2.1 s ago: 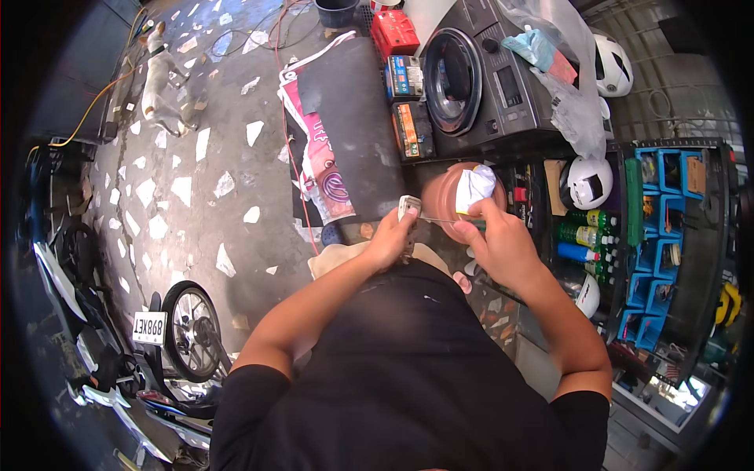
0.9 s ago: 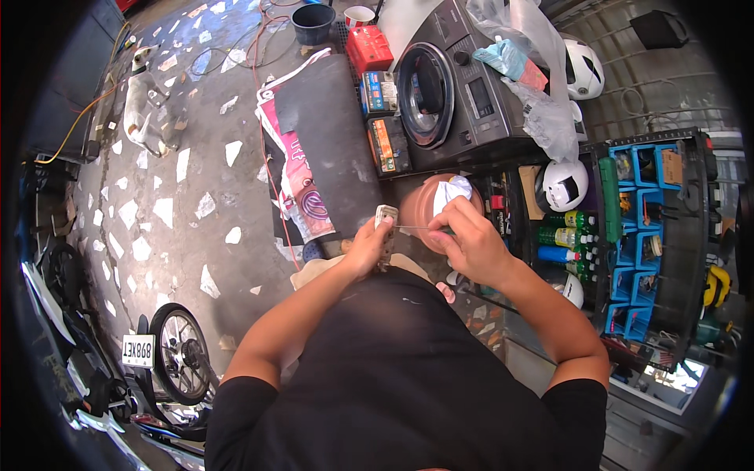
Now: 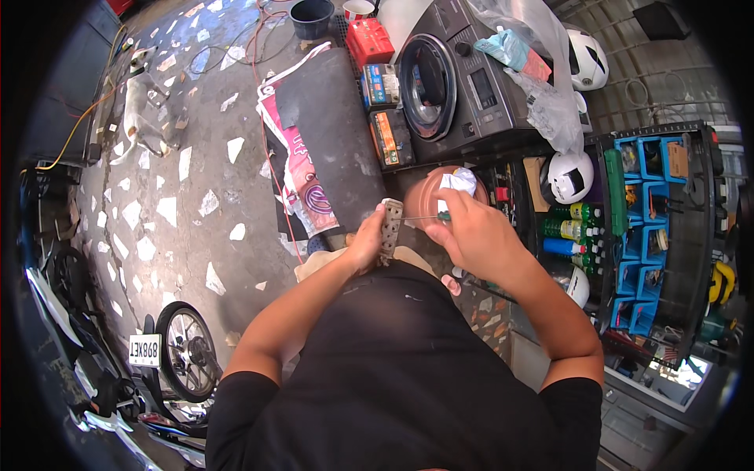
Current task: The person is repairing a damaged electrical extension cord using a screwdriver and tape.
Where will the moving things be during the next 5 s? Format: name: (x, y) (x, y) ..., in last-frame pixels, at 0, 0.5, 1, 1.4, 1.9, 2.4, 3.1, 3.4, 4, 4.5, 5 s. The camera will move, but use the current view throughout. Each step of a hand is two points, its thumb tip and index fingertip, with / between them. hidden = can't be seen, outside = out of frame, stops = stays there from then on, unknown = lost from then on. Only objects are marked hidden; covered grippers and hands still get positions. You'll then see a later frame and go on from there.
beige extension cord socket block: (390, 227) (390, 226) (388, 222) (390, 221) (387, 227) (390, 226) (379, 205) (365, 209) (369, 197) stops
green-handled screwdriver: (437, 217) (433, 216) (436, 210) (432, 213) (423, 224) (465, 246) (485, 189) (491, 170) (422, 226) stops
left hand: (379, 200)/(403, 213) (379, 200)/(403, 212) (378, 202)/(398, 208) (379, 203)/(397, 205) (379, 210)/(397, 214) (382, 214)/(401, 222) (370, 188)/(390, 199) (351, 192)/(373, 199) (355, 178)/(381, 185) stops
right hand: (439, 222)/(438, 212) (454, 218)/(446, 210) (453, 212)/(453, 206) (441, 215)/(444, 212) (431, 225)/(433, 222) (398, 228)/(404, 230) (501, 106)/(502, 111) (506, 125)/(506, 131) (436, 243)/(429, 225) (432, 238)/(423, 227) (430, 239)/(423, 227)

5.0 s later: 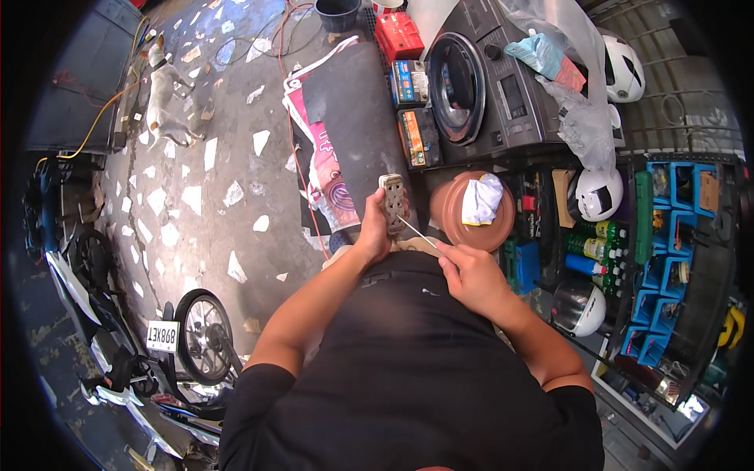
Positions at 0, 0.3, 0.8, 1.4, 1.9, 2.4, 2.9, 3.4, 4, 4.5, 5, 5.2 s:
beige extension cord socket block: (394, 205) (395, 204) (399, 204) (396, 200) (392, 200) (385, 201) (388, 205) (388, 206) (389, 205) (407, 189) (375, 205) (378, 203)
green-handled screwdriver: (434, 245) (435, 246) (440, 235) (454, 218) (444, 219) (434, 221) (439, 208) (439, 209) (461, 209) (471, 214) hidden hidden
left hand: (378, 186)/(403, 190) (380, 186)/(404, 188) (387, 186)/(406, 193) (405, 203)/(400, 193) (402, 206)/(399, 196) (396, 205)/(392, 196) (374, 181)/(398, 198) (375, 185)/(397, 199) (375, 187)/(399, 195) (402, 183)/(415, 185) (362, 194)/(382, 194) (365, 192)/(385, 192)
right hand: (444, 260)/(439, 246) (444, 259)/(437, 245) (454, 245)/(439, 227) (461, 207)/(455, 215) (450, 217)/(456, 212) (443, 222)/(441, 210) (444, 205)/(450, 202) (434, 211)/(434, 207) (403, 217)/(406, 209) (415, 212)/(418, 210) (517, 118)/(516, 125) (542, 124)/(542, 128)

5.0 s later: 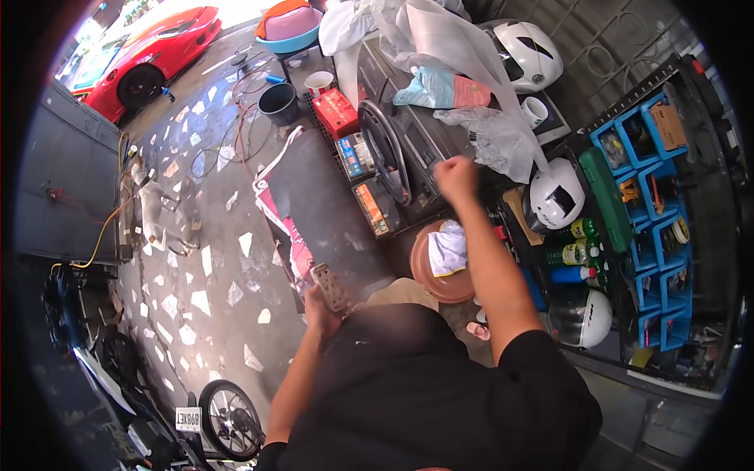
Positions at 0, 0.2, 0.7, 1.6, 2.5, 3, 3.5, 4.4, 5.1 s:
beige extension cord socket block: (330, 287) (331, 285) (332, 292) (312, 290) (298, 295) (294, 313) (313, 303) (325, 323) (317, 324)
left hand: (314, 281)/(334, 276) (316, 279)/(336, 274) (332, 292)/(331, 281) (308, 280)/(315, 275) (275, 295)/(293, 285) (269, 315)/(282, 296) (283, 301)/(302, 281) (299, 307)/(323, 290) (299, 311)/(310, 299)
right hand: (439, 161)/(443, 168) (474, 153)/(478, 156) (346, 276)/(340, 269) (335, 297)/(335, 295) (311, 309)/(313, 301) (305, 315)/(312, 319) (333, 302)/(334, 304) (338, 302)/(337, 293) (322, 311)/(330, 310)

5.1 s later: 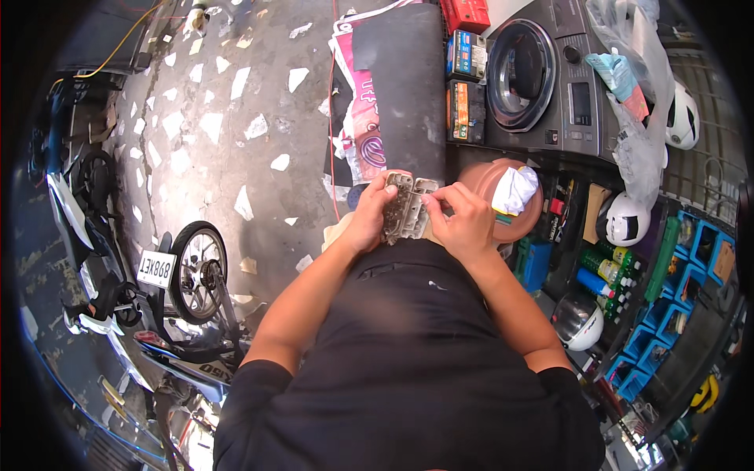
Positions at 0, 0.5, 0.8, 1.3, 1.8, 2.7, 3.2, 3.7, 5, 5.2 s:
beige extension cord socket block: (409, 207) (407, 210) (408, 212) (411, 213) (425, 219) (437, 236) (440, 244) (422, 234) (411, 229) (410, 230)
green-handled screwdriver: (496, 215) (494, 220) (494, 225) (493, 220) (498, 180) (495, 179) (491, 186) (501, 239) (490, 238) (490, 238)
left hand: (392, 183)/(410, 174) (398, 187)/(408, 182) (399, 191)/(408, 185) (399, 192)/(410, 185) (420, 201)/(425, 178) (441, 237)/(444, 198) (443, 255)/(450, 225) (418, 207)/(430, 197) (408, 206)/(421, 192) (408, 207)/(421, 191)
right hand: (428, 196)/(437, 199) (430, 200)/(437, 203) (429, 203)/(437, 207) (430, 201)/(440, 207) (447, 196)/(449, 189) (450, 218)/(459, 211) (453, 234)/(465, 227) (444, 222)/(450, 223) (428, 212)/(434, 214) (426, 213)/(433, 215)

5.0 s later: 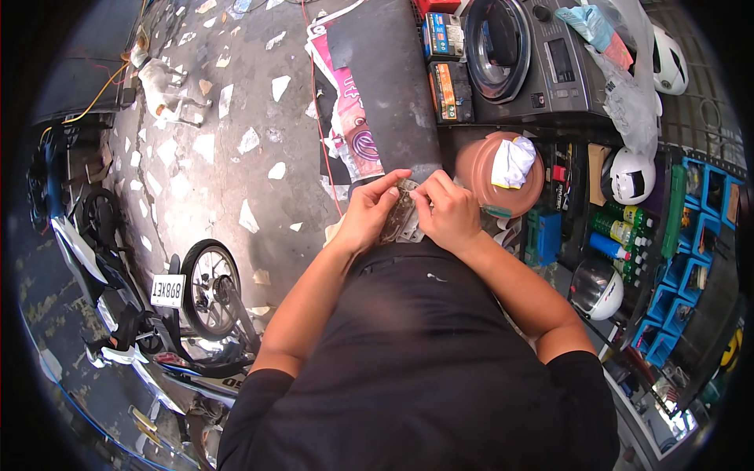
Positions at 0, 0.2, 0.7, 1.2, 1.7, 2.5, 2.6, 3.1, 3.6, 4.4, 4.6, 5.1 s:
beige extension cord socket block: (404, 213) (403, 214) (420, 212) (419, 216) (416, 218) (410, 219) (410, 217) (410, 217) (412, 218) (402, 213) (401, 212) (399, 205)
green-handled screwdriver: (485, 210) (486, 210) (490, 158) hidden hidden hidden hidden hidden hidden hidden hidden hidden
left hand: (398, 190)/(408, 174) (398, 190)/(408, 174) (423, 202)/(429, 176) (414, 195)/(421, 176) (399, 196)/(411, 187) (397, 203)/(408, 178) (396, 206)/(408, 183) (392, 200)/(402, 175) (400, 197)/(410, 177) (380, 207)/(395, 168) (379, 209)/(393, 166) (384, 216)/(394, 169)
right hand: (417, 193)/(424, 193) (415, 193)/(423, 195) (430, 181)/(435, 176) (437, 202)/(435, 190) (494, 207)/(486, 206) (409, 201)/(415, 192) (409, 201)/(413, 193) (430, 185)/(425, 177) (412, 194)/(403, 171) (416, 193)/(417, 169) (408, 206)/(418, 171) (397, 207)/(413, 167)

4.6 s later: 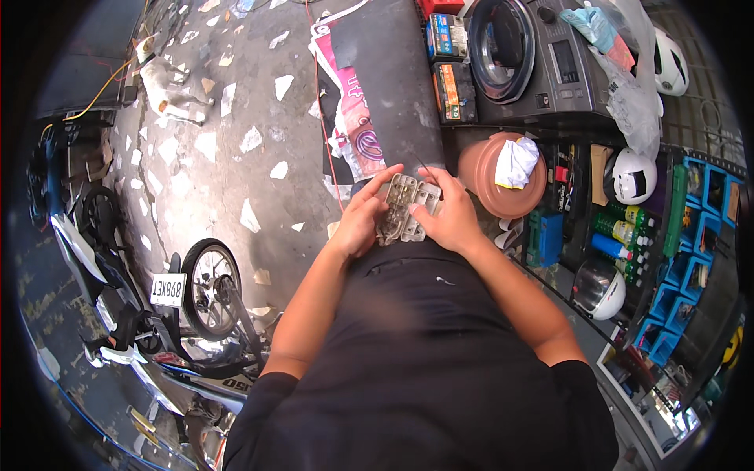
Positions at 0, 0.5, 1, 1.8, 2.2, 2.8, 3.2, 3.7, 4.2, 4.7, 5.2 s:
beige extension cord socket block: (408, 210) (405, 203) (405, 201) (402, 202) (397, 206) (400, 206) (404, 212) (405, 210) (419, 217) (422, 224) (416, 214)
green-handled screwdriver: hidden hidden hidden hidden hidden (429, 225) (426, 221) (441, 200) (458, 154) (468, 165) (474, 163)
left hand: (386, 206)/(400, 164) (390, 214)/(401, 167) (389, 212)/(398, 168) (383, 208)/(382, 166) (377, 209)/(374, 166) (407, 216)/(390, 168) (403, 218)/(391, 172) (408, 220)/(392, 168) (428, 213)/(412, 188) (430, 221)/(415, 206) (426, 229)/(415, 197)
right hand: (415, 204)/(425, 168) (403, 205)/(420, 165) (403, 206)/(421, 164) (402, 210)/(409, 178) (419, 196)/(424, 173) (427, 214)/(432, 216) (427, 220)/(435, 224) (429, 203)/(428, 198) (421, 191)/(421, 186) (427, 203)/(438, 198) (429, 197)/(434, 195)

